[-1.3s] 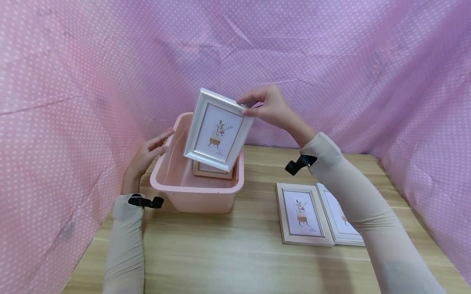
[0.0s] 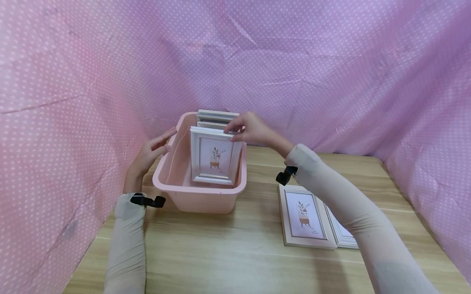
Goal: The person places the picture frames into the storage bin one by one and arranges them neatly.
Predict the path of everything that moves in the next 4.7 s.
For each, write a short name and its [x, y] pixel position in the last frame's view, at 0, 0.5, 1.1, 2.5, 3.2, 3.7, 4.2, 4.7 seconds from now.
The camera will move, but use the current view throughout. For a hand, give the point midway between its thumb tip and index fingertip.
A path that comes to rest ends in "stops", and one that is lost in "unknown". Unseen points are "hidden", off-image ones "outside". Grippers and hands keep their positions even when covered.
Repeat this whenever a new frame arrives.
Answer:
right hand: [225, 137] [225, 141] [228, 139] [232, 135] [234, 135] [240, 135] [267, 155] [295, 182]

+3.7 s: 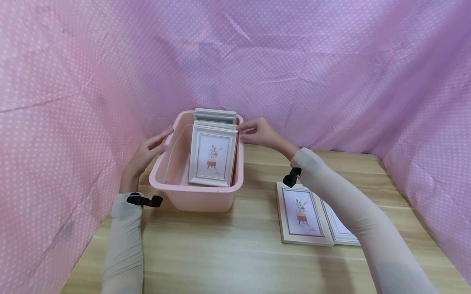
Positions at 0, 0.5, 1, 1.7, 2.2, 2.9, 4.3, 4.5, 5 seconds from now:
right hand: [237, 134] [264, 153] [292, 180] [303, 188] [305, 190] [299, 186] [304, 179] [304, 178] [305, 174]

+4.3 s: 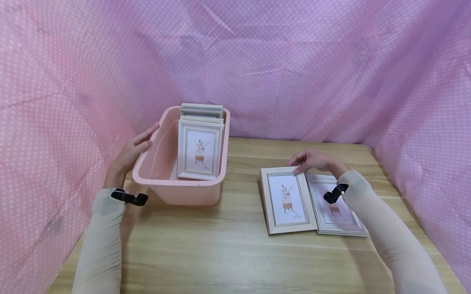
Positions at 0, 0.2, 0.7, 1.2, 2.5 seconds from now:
beige wooden picture frame: [287, 199] [286, 200] [285, 197] [281, 183] [267, 134]
right hand: [291, 172] [290, 170] [291, 166] [293, 155] [288, 103]

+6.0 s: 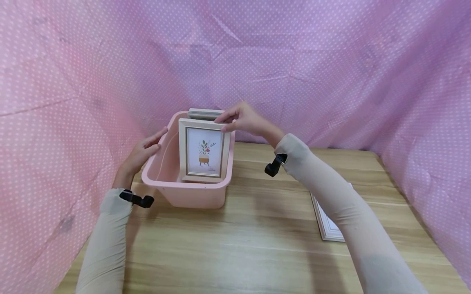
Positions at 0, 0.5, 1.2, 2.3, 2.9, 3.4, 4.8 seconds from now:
beige wooden picture frame: [205, 152] [205, 157] [204, 163] stops
right hand: [216, 126] [216, 133] [215, 142] [215, 141] [220, 138] [238, 140] [333, 181]

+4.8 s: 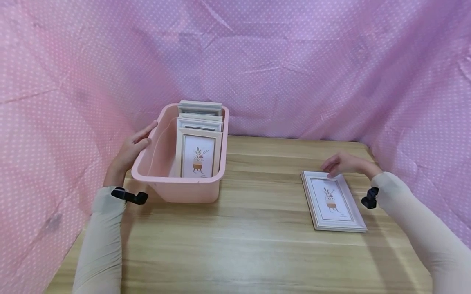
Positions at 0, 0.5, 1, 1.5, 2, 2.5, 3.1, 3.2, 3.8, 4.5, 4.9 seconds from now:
white ridged picture frame: [332, 201] [332, 201] [332, 201] [332, 200] [331, 199] [332, 197] [333, 194] [333, 194] [328, 188] [308, 171] [300, 161]
right hand: [326, 175] [329, 178] [328, 178] [327, 177] [328, 175] [332, 171] [331, 165] [332, 165] [328, 157] [323, 144] [318, 137]

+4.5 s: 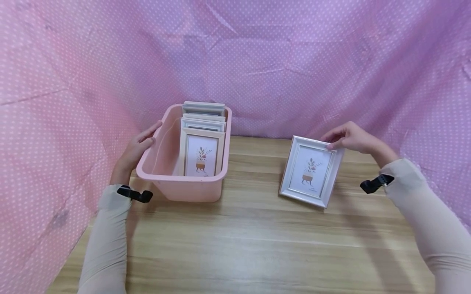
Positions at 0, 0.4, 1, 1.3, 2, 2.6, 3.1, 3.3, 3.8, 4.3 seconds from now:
white ridged picture frame: [311, 171] [302, 162] [291, 153] [286, 145] [272, 122] [255, 107] [237, 105] [229, 105] [217, 103] [210, 114]
right hand: [325, 145] [320, 138] [311, 129] [307, 120] [296, 95] [281, 78] [263, 76] [256, 76] [247, 78] [233, 85]

